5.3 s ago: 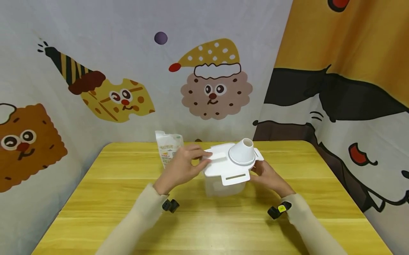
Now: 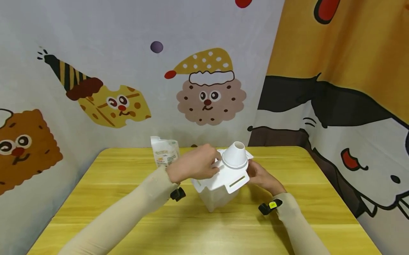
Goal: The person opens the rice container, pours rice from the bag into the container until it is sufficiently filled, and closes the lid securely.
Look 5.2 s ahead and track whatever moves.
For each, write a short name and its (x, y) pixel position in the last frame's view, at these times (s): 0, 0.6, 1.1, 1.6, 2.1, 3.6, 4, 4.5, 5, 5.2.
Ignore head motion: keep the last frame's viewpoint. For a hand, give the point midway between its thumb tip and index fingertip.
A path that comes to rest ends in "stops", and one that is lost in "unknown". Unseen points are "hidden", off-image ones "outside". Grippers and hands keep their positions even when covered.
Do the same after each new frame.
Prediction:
white container lid with spout: (225, 170) (225, 169) (222, 166) (210, 163) (193, 166) (170, 199) (173, 204) (175, 210) stops
clear plastic rice container: (219, 195) (219, 195) (219, 193) (222, 187) (222, 182) stops
left hand: (216, 169) (213, 167) (211, 166) (202, 163) (184, 170) (162, 203) (167, 208) (170, 212) stops

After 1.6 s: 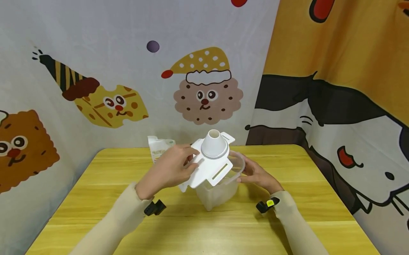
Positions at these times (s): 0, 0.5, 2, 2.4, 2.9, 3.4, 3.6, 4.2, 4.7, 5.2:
white container lid with spout: (207, 162) (190, 166) (167, 198) (171, 203) (173, 209) stops
left hand: (199, 162) (182, 170) (159, 203) (164, 207) (168, 211) (169, 213) (170, 211) (163, 189) (155, 175) (157, 163)

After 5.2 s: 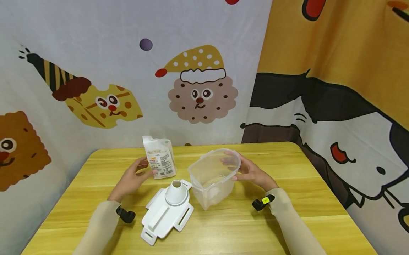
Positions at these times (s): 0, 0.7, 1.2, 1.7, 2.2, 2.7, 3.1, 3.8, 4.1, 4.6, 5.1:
white printed rice bag: (160, 158) (160, 158) (160, 158) (160, 158) (161, 158) (159, 158) (154, 157) (147, 154) (150, 152) stops
left hand: (152, 164) (161, 165) (161, 166) (162, 166) (163, 165) (160, 165) (156, 165) (149, 164) (150, 163) (151, 165) (148, 166)

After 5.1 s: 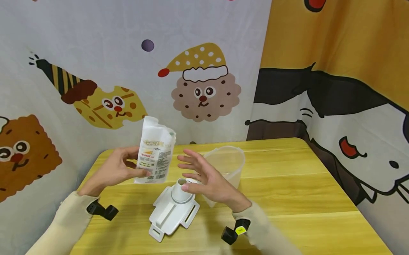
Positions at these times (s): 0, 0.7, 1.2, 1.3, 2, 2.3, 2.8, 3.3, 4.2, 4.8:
white printed rice bag: (155, 152) (156, 154) (159, 155) (160, 156) (166, 157) (169, 156) (174, 154) (176, 153) stops
left hand: (152, 165) (151, 166) (154, 168) (155, 168) (159, 168) (161, 165) (165, 160) (166, 156) (163, 158) (166, 155)
right hand: (183, 167) (170, 165) (169, 168) (168, 169) (171, 167) (173, 167) (175, 164) stops

